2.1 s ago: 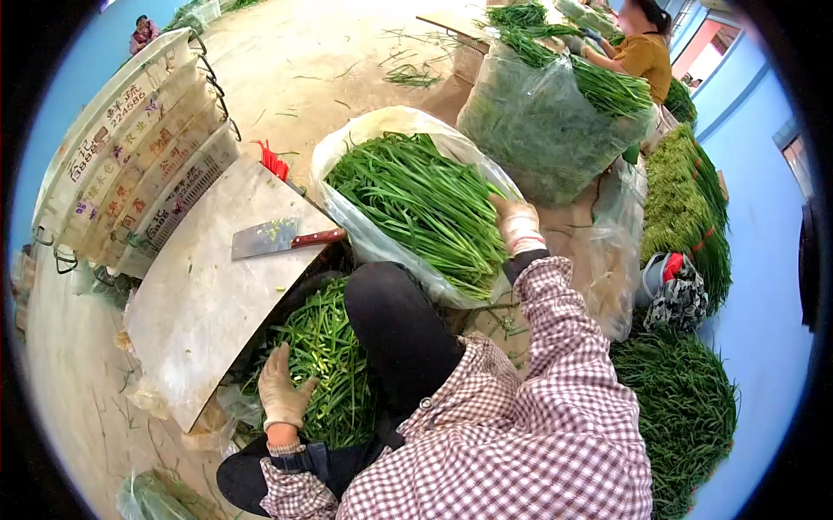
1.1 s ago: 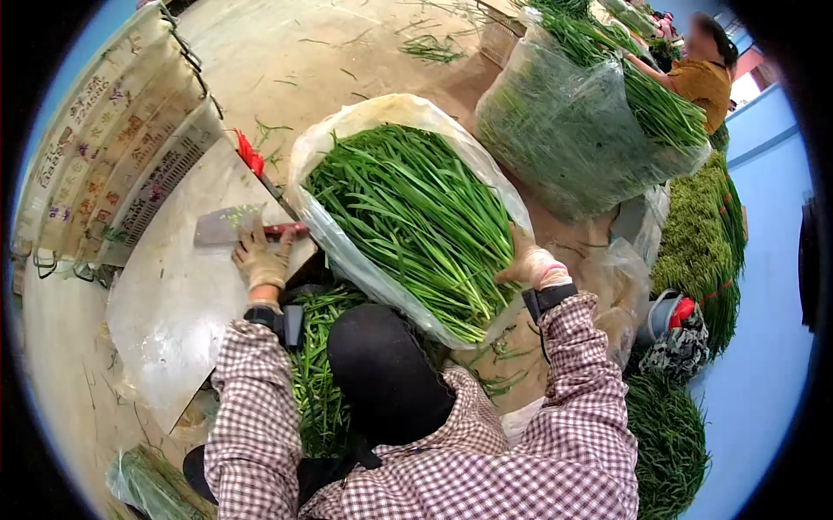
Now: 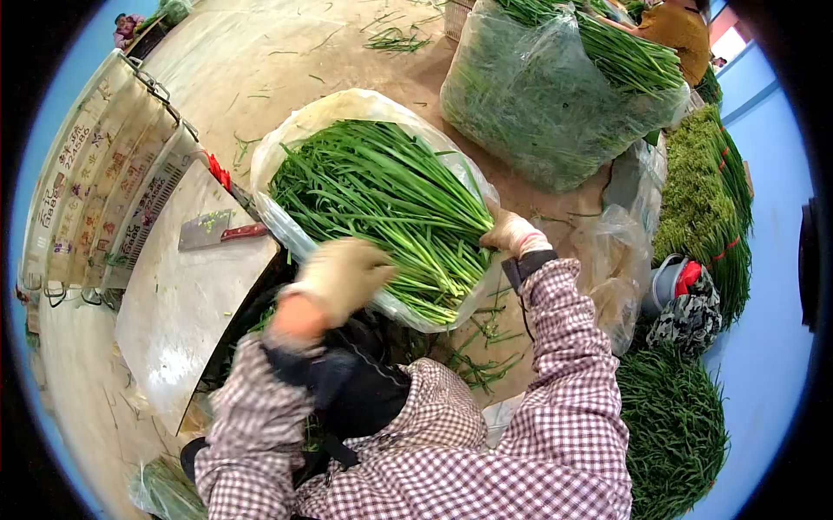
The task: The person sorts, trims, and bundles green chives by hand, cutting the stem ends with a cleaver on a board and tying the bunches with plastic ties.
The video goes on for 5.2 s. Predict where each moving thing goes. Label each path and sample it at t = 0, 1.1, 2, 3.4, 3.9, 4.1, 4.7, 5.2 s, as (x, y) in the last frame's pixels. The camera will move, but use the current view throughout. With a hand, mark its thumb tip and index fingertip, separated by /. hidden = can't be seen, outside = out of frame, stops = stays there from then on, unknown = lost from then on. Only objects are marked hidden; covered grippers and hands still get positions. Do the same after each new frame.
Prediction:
bunch of green chives: hidden (395, 202) (398, 211) (336, 246) (40, 314) (131, 319) (164, 319) (170, 312)
left hand: (386, 274)/(379, 267) (421, 233)/(444, 236) (413, 236)/(442, 249) (317, 283)/(372, 275) (75, 364)/(83, 315) (161, 343)/(176, 328) (193, 364)/(203, 361) (149, 310)/(171, 317)
right hand: (481, 243)/(487, 198) (436, 258)/(440, 244) (427, 240)/(444, 253) (419, 260)/(448, 224) (416, 265)/(443, 228) (343, 204)/(356, 167) (222, 226)/(227, 216) (159, 302)/(180, 293)

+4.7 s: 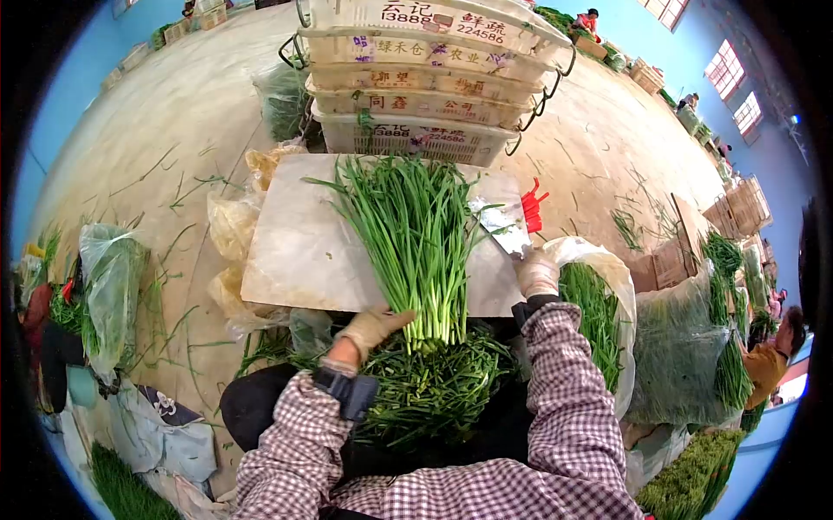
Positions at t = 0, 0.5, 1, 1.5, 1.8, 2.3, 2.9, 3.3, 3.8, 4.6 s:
bunch of green chives: (416, 247) (407, 242) (456, 203) (493, 206) (418, 196) (221, 302) (258, 336) (261, 340) (247, 400) (211, 388)
left hand: (413, 314)/(390, 308) (401, 219)/(387, 238) (475, 246)/(454, 200) (514, 255)/(486, 186) (449, 199)/(424, 165) (156, 250)/(164, 239) (152, 281)/(168, 272) (178, 327)/(196, 315) (153, 357)/(166, 349) (146, 372)/(158, 358)
right hand: (521, 257)/(524, 253) (424, 231)/(427, 241) (437, 274)/(447, 227) (467, 259)/(459, 224) (461, 307)/(471, 263) (439, 375)/(430, 360) (416, 357)/(412, 317) (417, 335)/(409, 322) (412, 404)/(406, 388) (360, 451)/(368, 397)

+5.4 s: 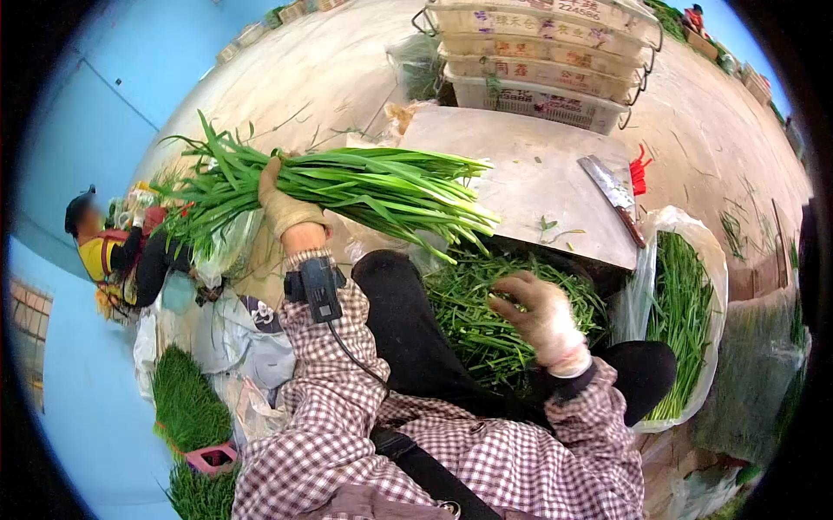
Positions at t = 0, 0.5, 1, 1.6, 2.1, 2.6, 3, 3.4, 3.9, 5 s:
bunch of green chives: (332, 186) (329, 211) (336, 262) (349, 277) (344, 275) (347, 268) (341, 266) (355, 262) (299, 276) (318, 261)
left hand: (274, 161)/(281, 156) (250, 194)/(263, 187) (260, 243)/(272, 236) (270, 264)/(278, 256) (267, 262)/(277, 256) (267, 255)/(276, 250) (250, 256)/(258, 236) (268, 253)/(267, 221) (188, 282)/(180, 258) (189, 239)/(195, 221)
right hand: (499, 301)/(504, 281) (498, 335)/(493, 320) (471, 297)/(468, 289) (411, 300)/(430, 279) (519, 299)/(520, 282) (433, 261)/(459, 225) (443, 251)/(452, 231) (506, 268)/(498, 250) (569, 294)/(571, 272) (450, 231)/(444, 205)

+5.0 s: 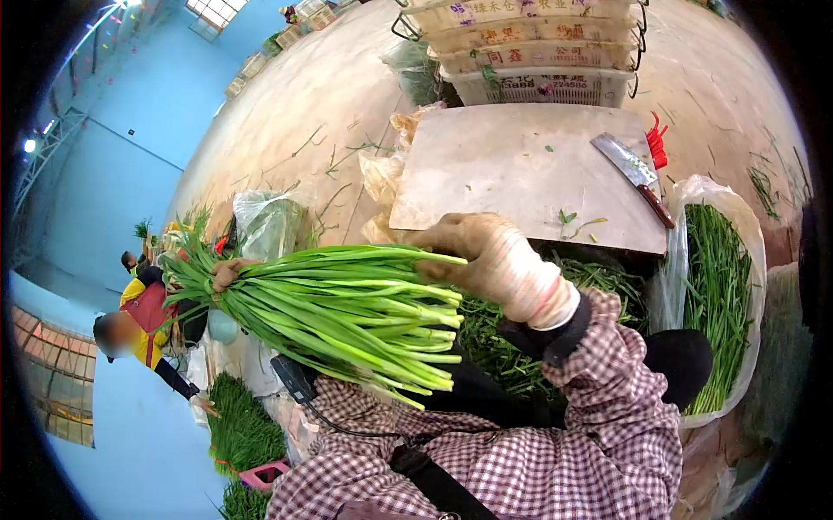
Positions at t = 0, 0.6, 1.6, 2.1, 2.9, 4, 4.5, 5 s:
bunch of green chives: (319, 305) (295, 260) (323, 243) (320, 240) (314, 251) (387, 218) (352, 231) (383, 226)
left hand: (209, 292)/(210, 278) (229, 274)/(235, 256) (244, 260)/(252, 245) (246, 259)/(255, 246) (219, 245)/(230, 225) (259, 153)/(271, 120) (243, 172)/(259, 134) (309, 183)/(324, 158)
right hand: (432, 266)/(425, 238) (486, 276)/(479, 205) (556, 277)/(548, 263) (483, 268)/(485, 222) (586, 214)/(597, 189) (609, 297)/(608, 223) (607, 283)/(604, 267) (665, 114)/(663, 102)

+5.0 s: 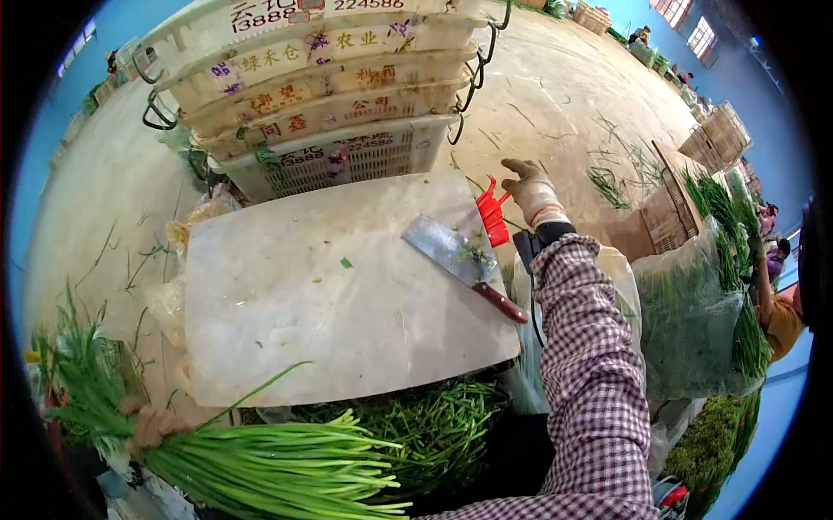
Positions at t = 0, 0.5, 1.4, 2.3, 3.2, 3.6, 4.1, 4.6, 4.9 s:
bunch of green chives: (221, 461) (224, 454) (201, 493) (207, 516) (273, 305) (264, 319) (260, 328) (244, 331) (249, 328)
red plastic tie: hidden (492, 185) (332, 326) (304, 327) stops
left hand: (130, 436)/(126, 407) (131, 419)/(131, 416) (116, 514)/(99, 494) unknown
right hand: (508, 184)/(505, 167) (494, 175)/(495, 174) (336, 220)/(334, 224) (298, 436)/(277, 433) (409, 400)/(394, 368) (298, 280)/(306, 260) (329, 355)/(304, 290) (325, 333)/(302, 289) (321, 345)/(303, 307)

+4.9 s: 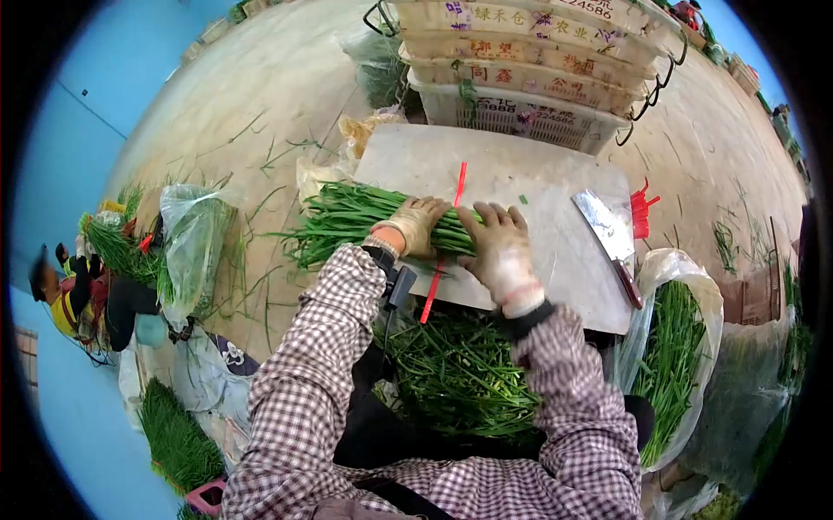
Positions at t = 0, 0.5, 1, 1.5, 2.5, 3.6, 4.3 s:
bunch of green chives: (391, 225) (402, 226) (440, 235) (477, 244) (463, 260) stops
bunch of green chives: hidden hidden hidden hidden hidden (645, 414) (660, 437)
left hand: (435, 258)/(445, 203) (432, 260)/(447, 206) (434, 262)/(453, 206) (429, 270)/(459, 197) (632, 440)/(671, 433) (629, 438)/(647, 445) (633, 453)/(651, 445)
right hand: (466, 263)/(464, 221) (449, 366)/(447, 360) (611, 438)/(624, 412) (624, 459)/(658, 450) (634, 451)/(651, 433) (607, 465)/(613, 456) (653, 466)/(657, 458)

